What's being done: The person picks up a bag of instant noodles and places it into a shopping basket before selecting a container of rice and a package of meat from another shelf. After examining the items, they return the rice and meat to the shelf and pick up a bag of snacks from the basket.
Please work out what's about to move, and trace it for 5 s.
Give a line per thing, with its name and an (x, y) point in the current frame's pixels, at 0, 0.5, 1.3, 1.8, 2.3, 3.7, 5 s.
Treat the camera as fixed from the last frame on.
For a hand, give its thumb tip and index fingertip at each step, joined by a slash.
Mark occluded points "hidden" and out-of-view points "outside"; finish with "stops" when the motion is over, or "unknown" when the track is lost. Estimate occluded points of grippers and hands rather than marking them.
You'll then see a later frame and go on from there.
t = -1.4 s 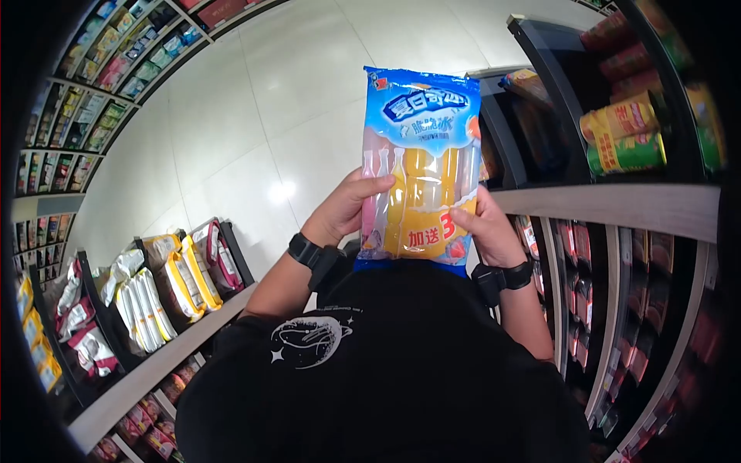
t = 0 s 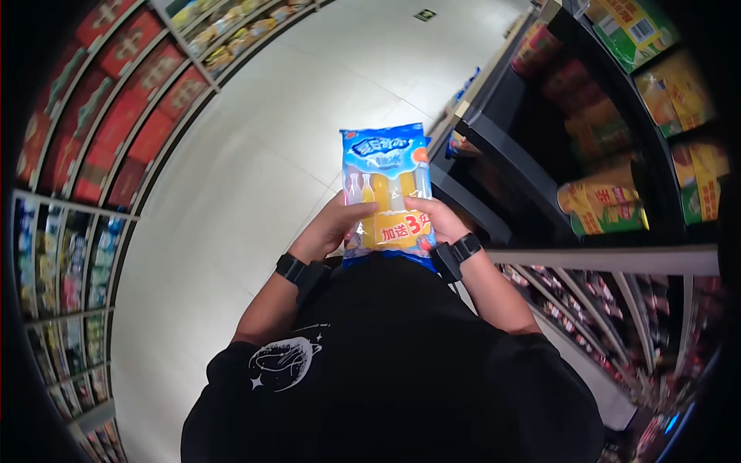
blue bag of ice pops: (387, 194) (419, 213) (480, 206) (485, 208) (487, 209) (487, 209) hidden
left hand: (378, 205)/(382, 187) (341, 190)/(344, 190) (276, 220)/(275, 222) (279, 229)/(276, 230) (311, 195)/(312, 197) (388, 334)/(383, 327) (517, 377)/(513, 374)
right hand: (407, 200)/(391, 193) (433, 215)/(425, 209) (486, 199)/(483, 200) (456, 188)/(453, 189) (419, 271)/(417, 274) (378, 412)/(377, 410) (551, 452)/(553, 459)

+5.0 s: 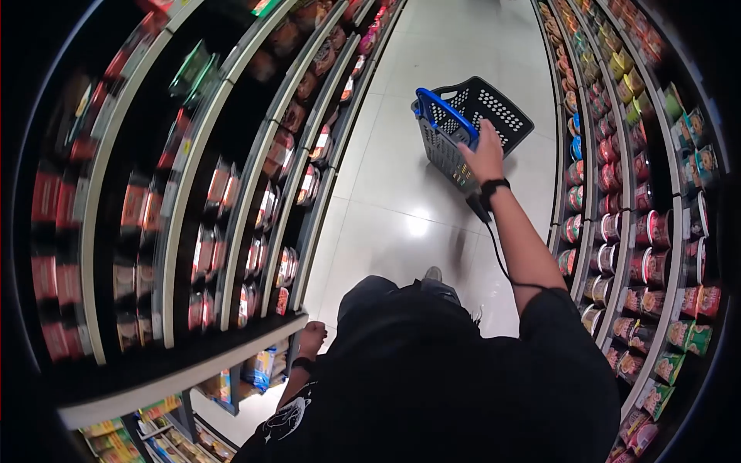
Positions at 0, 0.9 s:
black shopping basket with blue handle: (472, 133) (459, 155)
left hand: (322, 324)/(323, 327) (402, 168)/(399, 158)
right hand: (465, 145)/(483, 123) (457, 186)/(447, 182)

